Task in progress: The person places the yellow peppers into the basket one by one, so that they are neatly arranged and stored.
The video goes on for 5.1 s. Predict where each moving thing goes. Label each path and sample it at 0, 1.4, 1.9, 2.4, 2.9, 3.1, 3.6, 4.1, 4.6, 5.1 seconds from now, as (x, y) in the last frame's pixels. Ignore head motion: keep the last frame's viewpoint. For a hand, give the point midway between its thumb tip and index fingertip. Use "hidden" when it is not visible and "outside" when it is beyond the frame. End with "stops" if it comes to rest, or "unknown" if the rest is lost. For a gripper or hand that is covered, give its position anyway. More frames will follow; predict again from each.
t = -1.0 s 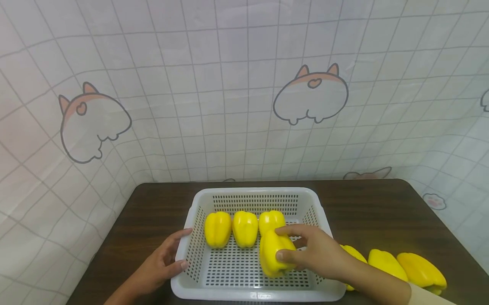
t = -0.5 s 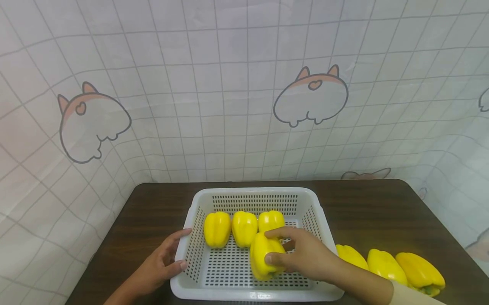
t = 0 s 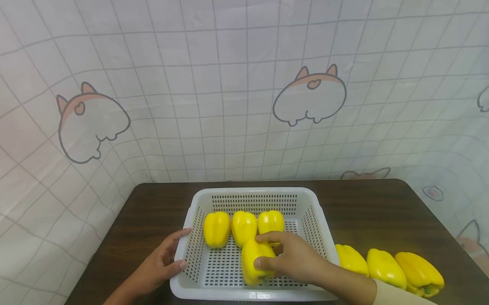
yellow bell pepper: (258, 260) (239, 264) (231, 263) (223, 265) (217, 266) (212, 266) stops
right hand: (253, 247) (235, 251) (227, 250) (219, 253) (214, 255) (215, 256) (216, 259) (216, 258) (224, 255) (239, 257)

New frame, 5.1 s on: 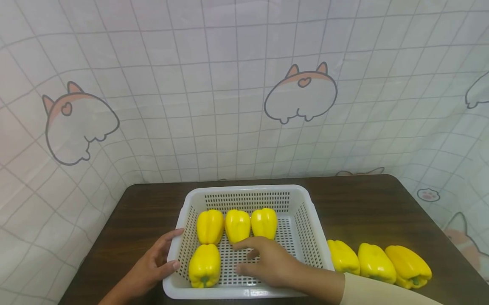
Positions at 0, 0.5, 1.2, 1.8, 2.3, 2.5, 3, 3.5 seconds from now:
right hand: (233, 255) (248, 251) (281, 239) (319, 228) (347, 223) (357, 224) (375, 226) (390, 235)

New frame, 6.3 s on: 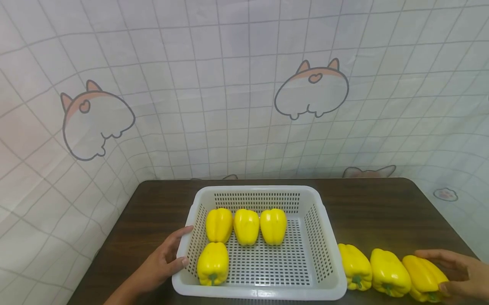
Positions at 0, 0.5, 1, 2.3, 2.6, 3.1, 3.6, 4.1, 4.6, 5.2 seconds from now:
golden yellow bell pepper: (426, 279) (429, 264) (432, 250) (373, 230) (357, 230) (333, 233) (313, 237) (297, 241) (283, 245) (270, 249)

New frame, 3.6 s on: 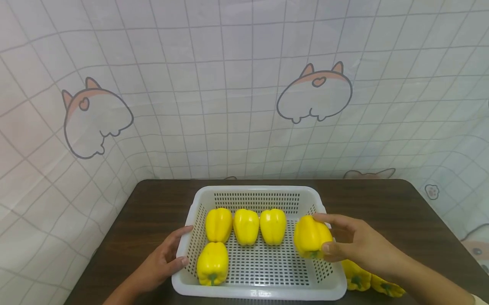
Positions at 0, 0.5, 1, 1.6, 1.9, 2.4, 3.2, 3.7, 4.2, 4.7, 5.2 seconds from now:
golden yellow bell pepper: (313, 237) (296, 241) (282, 246) (269, 249) (264, 253) (257, 257) (249, 262) (245, 265) stops
right hand: (314, 228) (297, 232) (283, 236) (269, 241) (263, 244) (256, 248) (249, 251) (244, 255) stops

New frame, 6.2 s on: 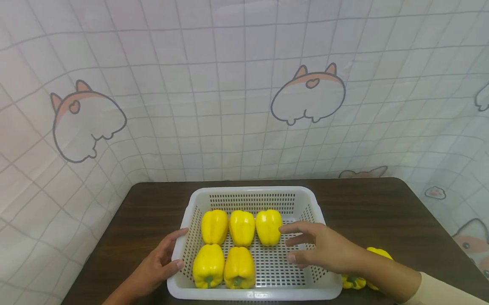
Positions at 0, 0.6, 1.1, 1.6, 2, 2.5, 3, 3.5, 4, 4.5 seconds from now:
yellow bell pepper: (380, 256) (380, 256) (380, 256) (380, 256) (380, 256) (380, 256) (381, 268) (380, 268) (378, 265) (382, 248)
right hand: (281, 241) (311, 231) (335, 229) (364, 227) (378, 230) (382, 247) (379, 254) (377, 255) (377, 254) (384, 238)

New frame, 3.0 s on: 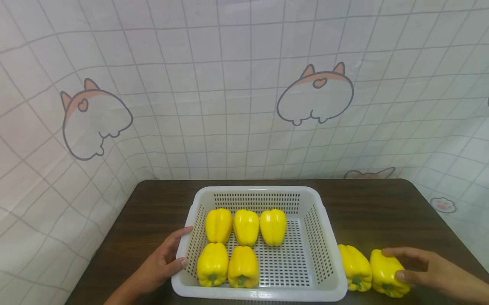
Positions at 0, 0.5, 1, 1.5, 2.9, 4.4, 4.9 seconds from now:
yellow bell pepper: (390, 273) (389, 272) (386, 270) (392, 253) hidden (307, 245) (294, 249)
right hand: (385, 256) (383, 257) (383, 256) (390, 240) (355, 228) (306, 240) (293, 244)

